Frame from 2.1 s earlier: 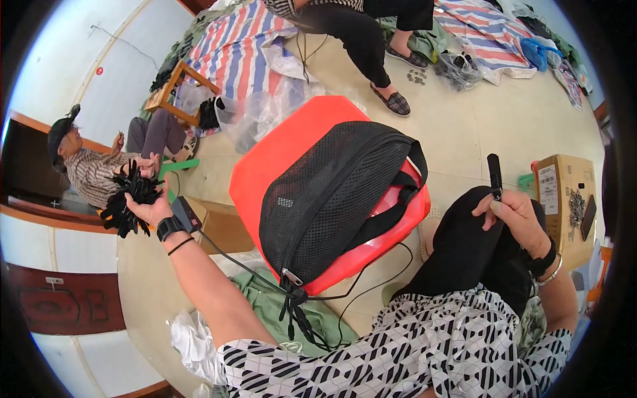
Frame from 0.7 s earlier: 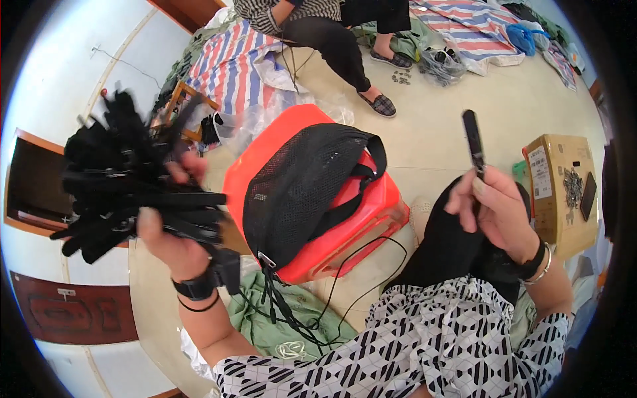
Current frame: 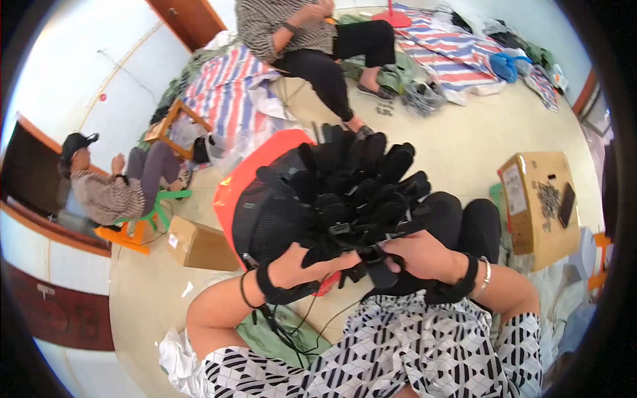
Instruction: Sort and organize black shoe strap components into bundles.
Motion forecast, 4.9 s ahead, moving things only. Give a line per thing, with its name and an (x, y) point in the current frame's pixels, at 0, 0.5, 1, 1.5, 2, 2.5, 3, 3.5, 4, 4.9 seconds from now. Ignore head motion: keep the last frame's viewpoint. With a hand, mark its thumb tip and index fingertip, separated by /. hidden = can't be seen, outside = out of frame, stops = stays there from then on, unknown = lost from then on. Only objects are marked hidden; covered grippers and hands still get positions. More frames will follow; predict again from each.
bundle of black straps: (343, 199) (410, 168) (525, 172) (501, 193) (498, 193) (496, 196) (527, 194) (523, 203) (524, 236) (536, 280)
black strap with metal buckle: (431, 189) (465, 192) (535, 235) (542, 255) (538, 215) (530, 208) (538, 213) stops
plain black strap: hidden (448, 184) (523, 214) (535, 235) (526, 212) (528, 208) (536, 223) stops
left hand: (336, 231)/(345, 226) (372, 200)/(373, 177) (471, 178)/(466, 170) (453, 197)/(455, 179) (452, 208)/(455, 190) (452, 215)/(453, 198) (483, 236)/(488, 218) (515, 243)/(518, 212) (468, 267)/(475, 255) (476, 302)/(478, 282)
right hand: (381, 246)/(374, 253) (457, 216)/(446, 214) (520, 244)/(518, 238) (532, 257)/(530, 253) (532, 226)/(531, 225) (531, 223)/(533, 220) (500, 259)/(504, 236) (496, 262)/(498, 226) (461, 268)/(474, 244) (497, 294)/(503, 272)

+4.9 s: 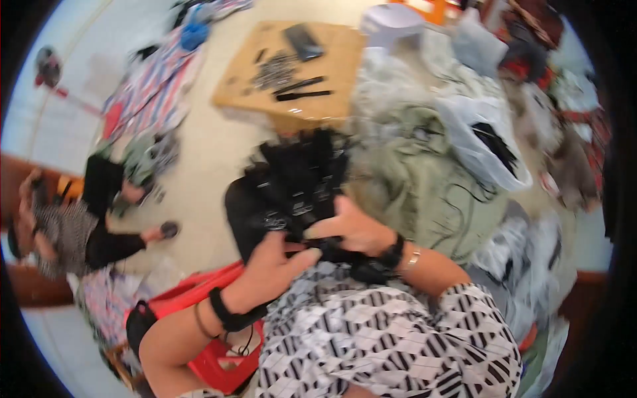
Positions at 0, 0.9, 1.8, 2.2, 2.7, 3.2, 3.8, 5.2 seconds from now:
bundle of black straps: (297, 184) (286, 201) (453, 175) (441, 185) (441, 195) (440, 194) (463, 194) (463, 194)
black strap with metal buckle: hidden (245, 184) (252, 184) (249, 186) (250, 195) (232, 206) (316, 253) hidden
left hand: (310, 256)/(299, 232) (307, 241)/(300, 220) (250, 230)/(260, 202) (253, 224)/(259, 213) (255, 224)/(259, 217) (224, 226)/(230, 214) (284, 273)/(285, 263) (262, 243)/(265, 232)
right hand: (308, 232)/(291, 205) (298, 255)/(291, 216) (436, 197)/(444, 188) (435, 208)/(450, 203) (438, 212)/(450, 207) (439, 203)/(446, 193) (340, 249)/(331, 240) (454, 190)/(454, 190)

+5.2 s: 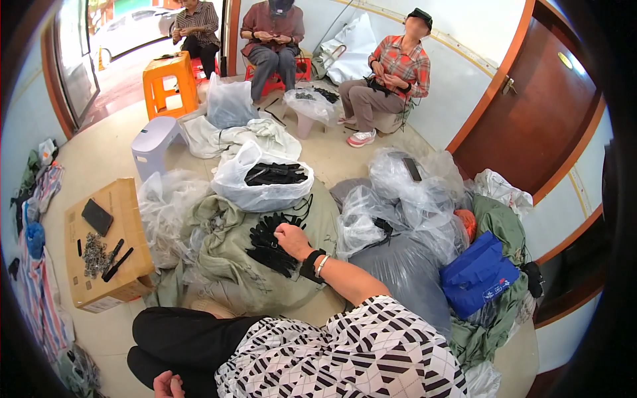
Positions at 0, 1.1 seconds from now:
right hand: (276, 233)/(277, 232) (118, 250)/(122, 251)

